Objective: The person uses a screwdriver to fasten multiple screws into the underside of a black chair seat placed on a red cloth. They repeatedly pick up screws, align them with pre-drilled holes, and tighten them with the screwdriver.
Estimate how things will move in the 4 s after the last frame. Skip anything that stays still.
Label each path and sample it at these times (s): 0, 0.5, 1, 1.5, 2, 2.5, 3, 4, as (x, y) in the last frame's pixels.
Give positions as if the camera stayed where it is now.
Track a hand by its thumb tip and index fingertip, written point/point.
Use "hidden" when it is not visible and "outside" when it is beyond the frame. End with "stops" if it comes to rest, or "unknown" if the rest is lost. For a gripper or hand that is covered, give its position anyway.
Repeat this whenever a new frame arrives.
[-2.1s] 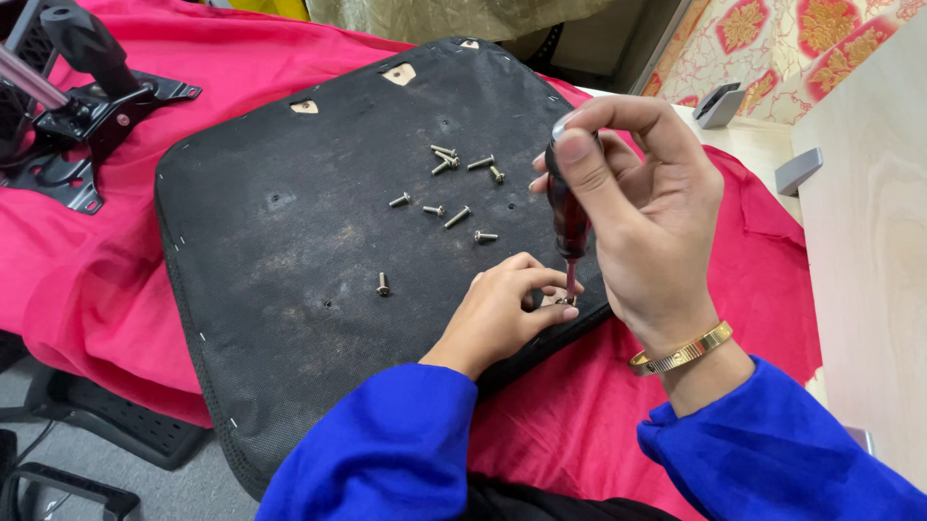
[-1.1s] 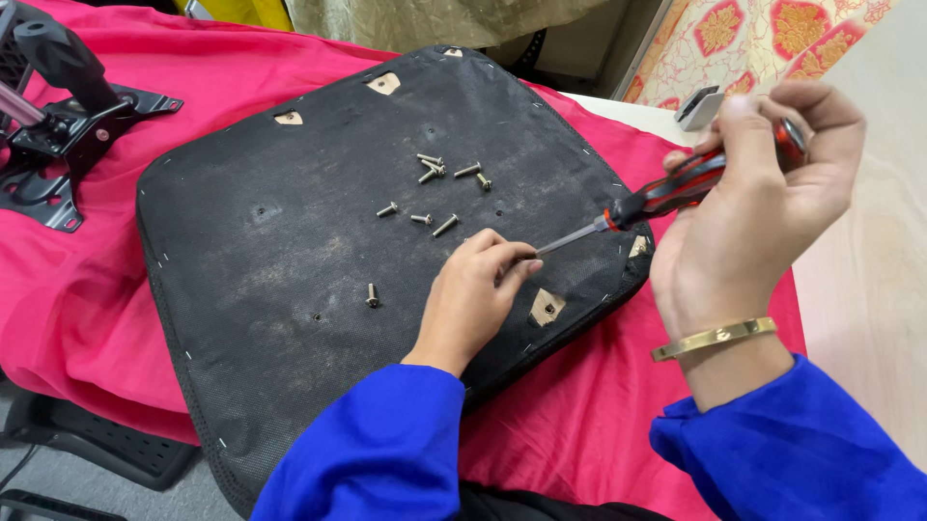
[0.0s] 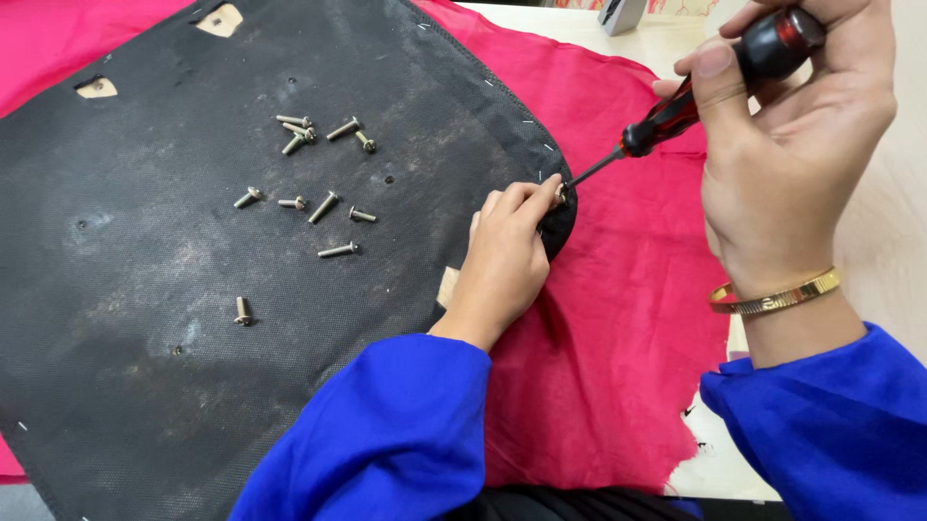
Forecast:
black and red screwdriver: (678, 111) (641, 109) (666, 107) (620, 111) (621, 110) (616, 102) (607, 112) (661, 113)
left hand: (535, 226)/(562, 179) (530, 231)/(560, 186) (530, 231)/(561, 185) (528, 226)/(551, 181) (525, 229)/(549, 188) (529, 229)/(556, 194) (581, 234)/(574, 175) (599, 207)/(587, 197)
right hand: (706, 59)/(760, 15) (663, 45)/(682, 24) (719, 32)/(729, 20) outside/(657, 76) outside/(692, 70) outside/(633, 52) outside/(606, 72) (665, 44)/(647, 7)

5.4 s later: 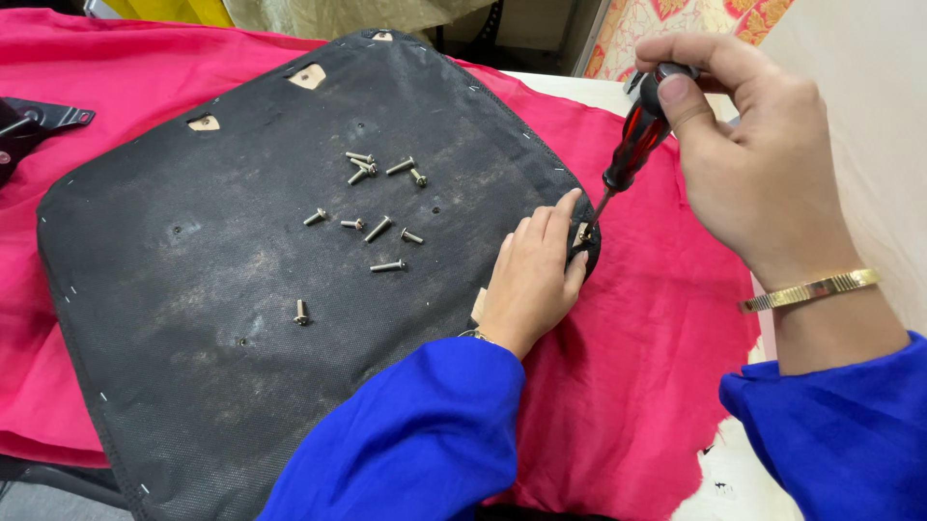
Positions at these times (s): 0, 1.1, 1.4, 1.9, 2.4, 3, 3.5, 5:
black and red screwdriver: (637, 142) (645, 147) (645, 142) (627, 133) (635, 130) (640, 134) (623, 125) (637, 140)
left hand: (584, 258)/(573, 194) (575, 251)/(574, 207) (614, 228)/(583, 135) (657, 146)/(633, 92) (653, 152)/(637, 108) (650, 161)/(630, 98) (628, 164)/(626, 114) (636, 177)/(627, 126)
right hand: (663, 83)/(647, 57) (657, 89)/(680, 54) (674, 93)/(666, 56) (653, 89)/(637, 70) (658, 85)/(649, 52) (619, 101)/(634, 64) (598, 112)/(619, 71) (657, 81)/(651, 59)

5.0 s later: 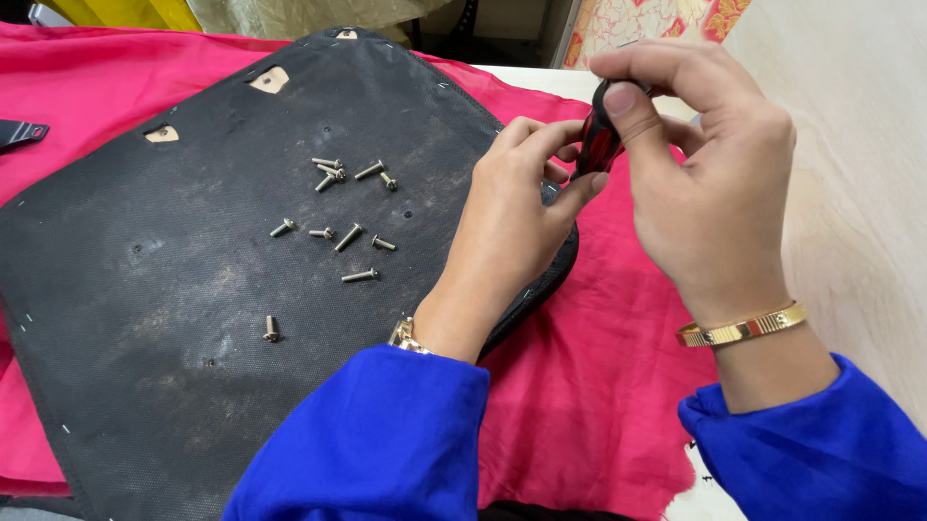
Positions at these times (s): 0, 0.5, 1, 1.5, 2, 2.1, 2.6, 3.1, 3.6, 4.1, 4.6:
black and red screwdriver: (598, 145) (615, 144) (609, 142) (608, 147) (599, 147) (603, 149) (596, 143) (603, 140) (614, 134) (611, 133) (602, 135)
left hand: (602, 181)/(590, 129) (574, 341)/(517, 223) (562, 339)/(521, 224) (557, 337)/(522, 223) (556, 338)/(521, 226) (572, 313)/(518, 199) (626, 146)/(617, 81) (634, 152)/(622, 89) (644, 151)/(637, 73) (643, 142)/(630, 73) (637, 146)/(616, 89)
right hand: (611, 86)/(604, 63) (639, 102)/(643, 52) (633, 86)/(634, 49) (626, 98)/(631, 52) (620, 92)/(616, 60) (629, 79)/(619, 50) (620, 95)/(620, 64) (624, 93)/(622, 68) (639, 83)/(631, 51) (633, 77)/(634, 55) (618, 77)/(623, 52)

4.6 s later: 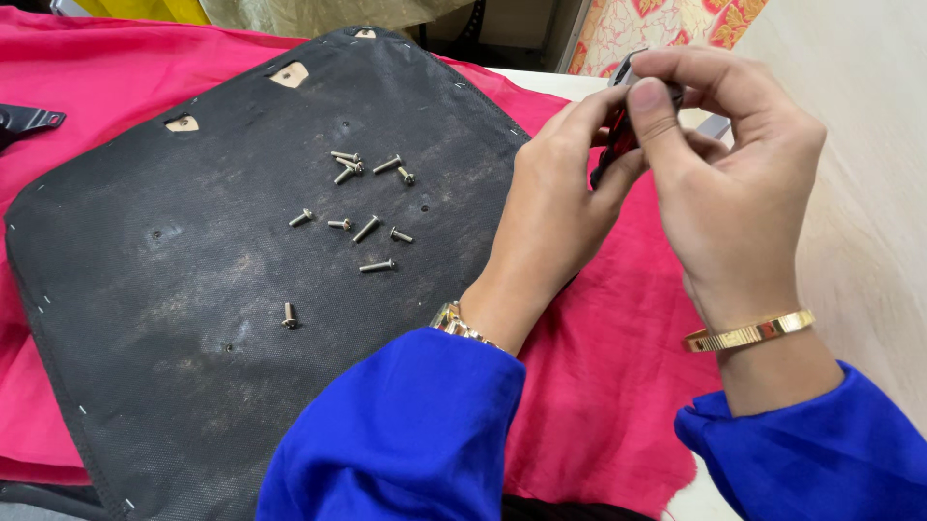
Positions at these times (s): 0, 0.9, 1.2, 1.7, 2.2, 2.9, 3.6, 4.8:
black and red screwdriver: (620, 139) (611, 141) (611, 145) (611, 147) (610, 140) (591, 115) (609, 265) (591, 351)
black chair seat: (280, 266) (280, 266) (280, 266) (280, 266) (280, 266) (280, 266) (269, 288) (225, 273)
left hand: (652, 151)/(633, 95) (636, 161)/(609, 106) (645, 164)/(609, 106) (643, 166)/(623, 95) (620, 165)/(596, 122) (545, 309)/(509, 214) (51, 372)/outside (32, 287)/(24, 310)
right hand: (640, 82)/(645, 59) (632, 85)/(616, 71) (616, 90)/(639, 52) (614, 83)/(628, 68) (601, 111)/(622, 85) (623, 26)/outside (544, 211)/(573, 227) (505, 313)/(534, 305)

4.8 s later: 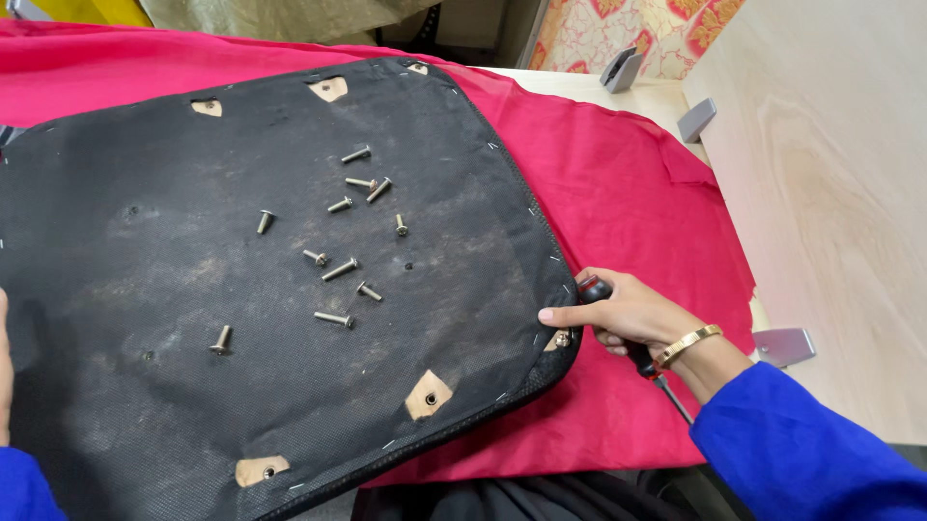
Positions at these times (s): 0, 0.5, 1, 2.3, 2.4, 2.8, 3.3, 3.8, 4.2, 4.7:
black and red screwdriver: (637, 350) (644, 326) (643, 252) (636, 311) (640, 311) (643, 318) (634, 328) (605, 339) (608, 331) (575, 325)
left hand: (42, 301)/(30, 326) (391, 280)/(386, 268) (556, 372)/(540, 336) (556, 384)/(552, 364) (557, 382)/(551, 360) (561, 378)/(550, 356) (560, 378)/(553, 358) (554, 393)/(539, 373) (470, 217)/(469, 212) (488, 244)/(489, 235)
right hand: (550, 315)/(573, 306) (548, 286)/(571, 284) (702, 126)/(675, 143) (666, 232)/(643, 249) (683, 228)/(651, 252) (693, 230)/(655, 257) (677, 245)/(635, 261) (633, 251)/(581, 247) (630, 253)/(600, 236) (602, 238)/(562, 241)

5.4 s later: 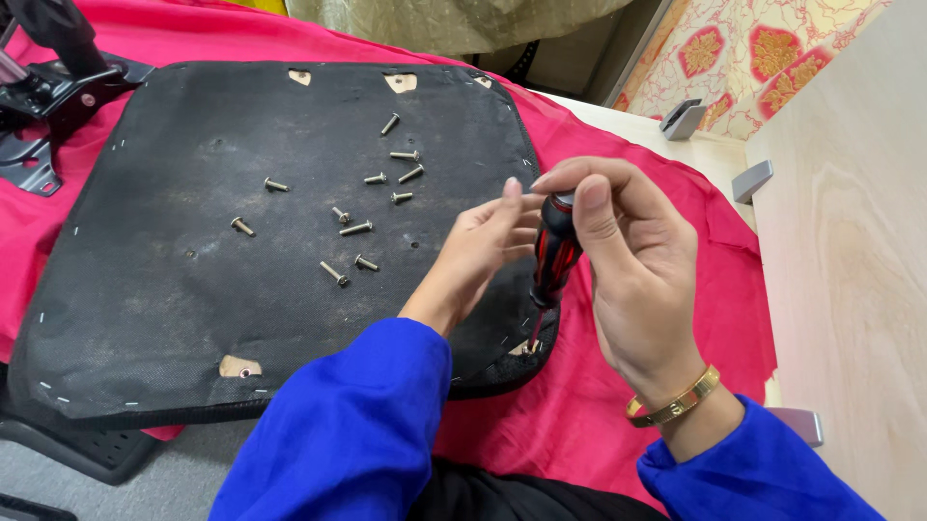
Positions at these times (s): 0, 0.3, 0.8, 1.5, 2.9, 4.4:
black and red screwdriver: (552, 260) (553, 253) (552, 252) (553, 253) (569, 270) (586, 243)
left hand: (517, 186)/(552, 208) (520, 188)/(574, 238) (566, 275)/(578, 236) (569, 280)/(578, 251) (582, 319)/(587, 283) (585, 283)/(606, 250)
right hand: (582, 186)/(556, 181) (586, 168)/(554, 174) (584, 176)/(553, 179) (595, 183)/(558, 181) (608, 200)/(567, 223) (612, 137)/(601, 182)

